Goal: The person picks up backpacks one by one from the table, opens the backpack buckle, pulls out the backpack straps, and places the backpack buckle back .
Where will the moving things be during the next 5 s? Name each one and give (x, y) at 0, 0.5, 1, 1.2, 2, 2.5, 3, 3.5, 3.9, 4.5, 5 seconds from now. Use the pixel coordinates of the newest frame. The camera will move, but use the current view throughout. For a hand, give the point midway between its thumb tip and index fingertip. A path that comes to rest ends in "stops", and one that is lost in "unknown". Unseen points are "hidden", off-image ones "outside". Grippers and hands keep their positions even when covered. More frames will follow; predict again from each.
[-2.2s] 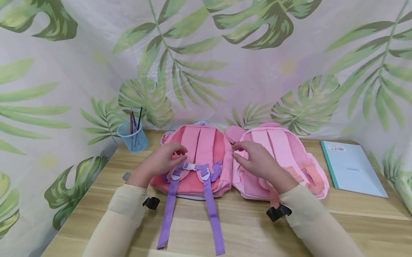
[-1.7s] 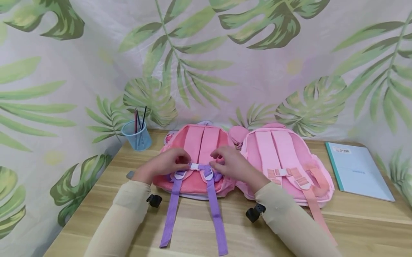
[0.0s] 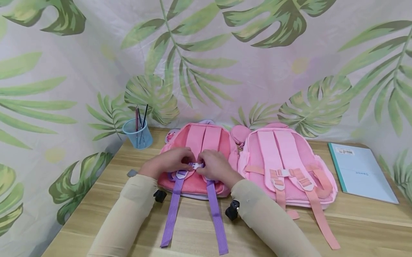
purple backpack chest strap with white buckle: (195, 165) (195, 165) (194, 164) (194, 164) (194, 165) (194, 164) (192, 162) (190, 158) (189, 156) (188, 155) (188, 153)
left hand: (187, 166) (186, 165) (186, 165) (186, 165) (186, 165) (186, 164) (183, 161) (180, 158) (178, 156) stops
right hand: (192, 167) (194, 166) (194, 159) (196, 160) (201, 164) (201, 164) (199, 162) (193, 161) (188, 161) stops

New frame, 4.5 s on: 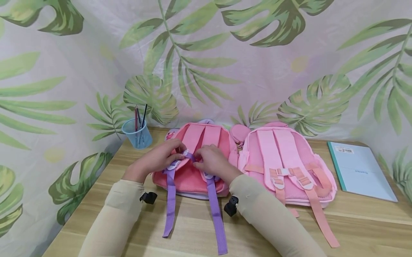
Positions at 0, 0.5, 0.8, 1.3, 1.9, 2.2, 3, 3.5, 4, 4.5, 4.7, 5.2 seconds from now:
right hand: (187, 161) (188, 158) (189, 154) (189, 148) (187, 150) (184, 150) stops

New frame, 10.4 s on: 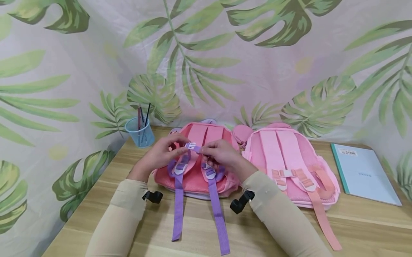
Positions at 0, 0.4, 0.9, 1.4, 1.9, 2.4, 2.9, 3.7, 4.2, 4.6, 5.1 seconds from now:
left hand: (182, 147) (182, 147) (183, 148) (183, 147) (183, 150) (185, 155) (185, 158) (185, 161) (185, 153) (186, 148) (184, 147)

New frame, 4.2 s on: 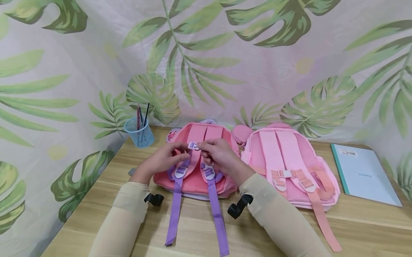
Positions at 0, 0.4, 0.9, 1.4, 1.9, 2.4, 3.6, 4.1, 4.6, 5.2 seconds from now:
left hand: (184, 153) (185, 148) (183, 148) (184, 148) (183, 148) (183, 149) (186, 159) (186, 160) (187, 154) (190, 147)

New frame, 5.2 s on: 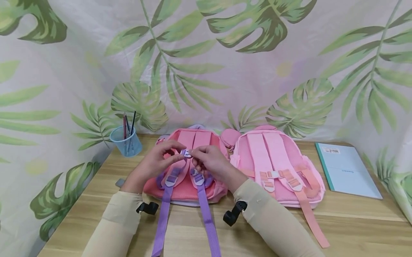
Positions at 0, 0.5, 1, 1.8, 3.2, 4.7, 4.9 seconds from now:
purple backpack chest strap with white buckle: (187, 153) (186, 152) (186, 153) (187, 156) (188, 150) (210, 167) (210, 170)
left hand: (177, 153) (176, 152) (177, 154) (179, 156) (176, 170) stops
right hand: (183, 154) (180, 156) (180, 156) (183, 157) (186, 152) (214, 166) (217, 171)

